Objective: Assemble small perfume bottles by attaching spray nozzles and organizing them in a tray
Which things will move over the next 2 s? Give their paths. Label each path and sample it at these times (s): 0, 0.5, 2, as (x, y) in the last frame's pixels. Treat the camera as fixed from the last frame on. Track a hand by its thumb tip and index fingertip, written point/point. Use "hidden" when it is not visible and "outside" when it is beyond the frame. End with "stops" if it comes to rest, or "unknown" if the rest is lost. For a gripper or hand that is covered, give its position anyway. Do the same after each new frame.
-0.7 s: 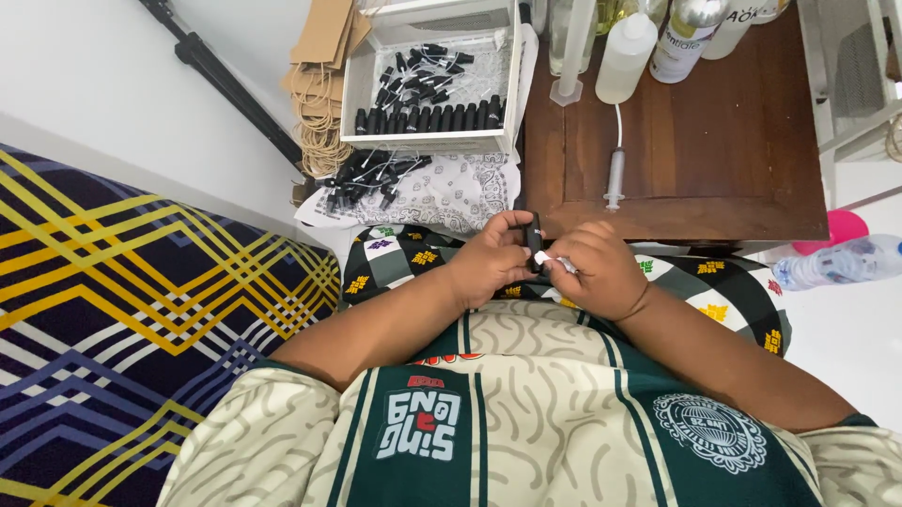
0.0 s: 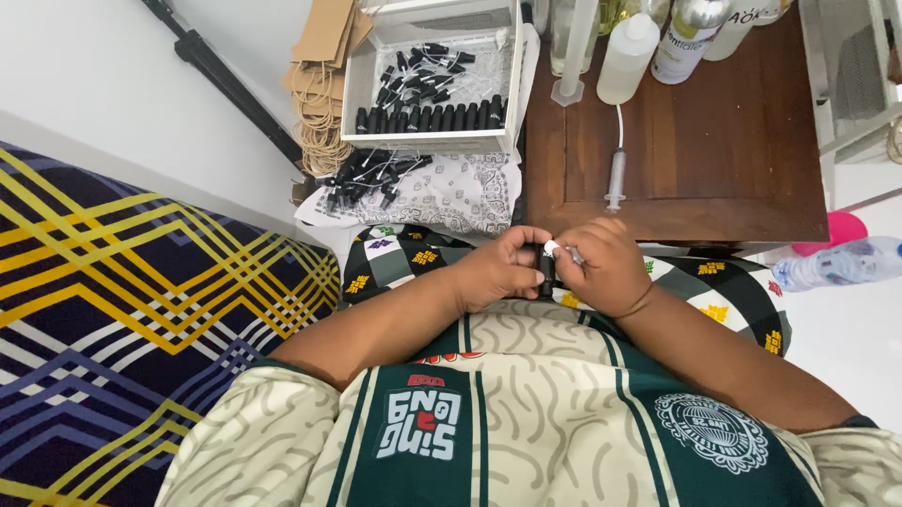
small black perfume bottle: (545, 270) (537, 252) (533, 257)
left hand: (543, 278)/(548, 241) (537, 266)/(537, 218) (531, 269)/(542, 231)

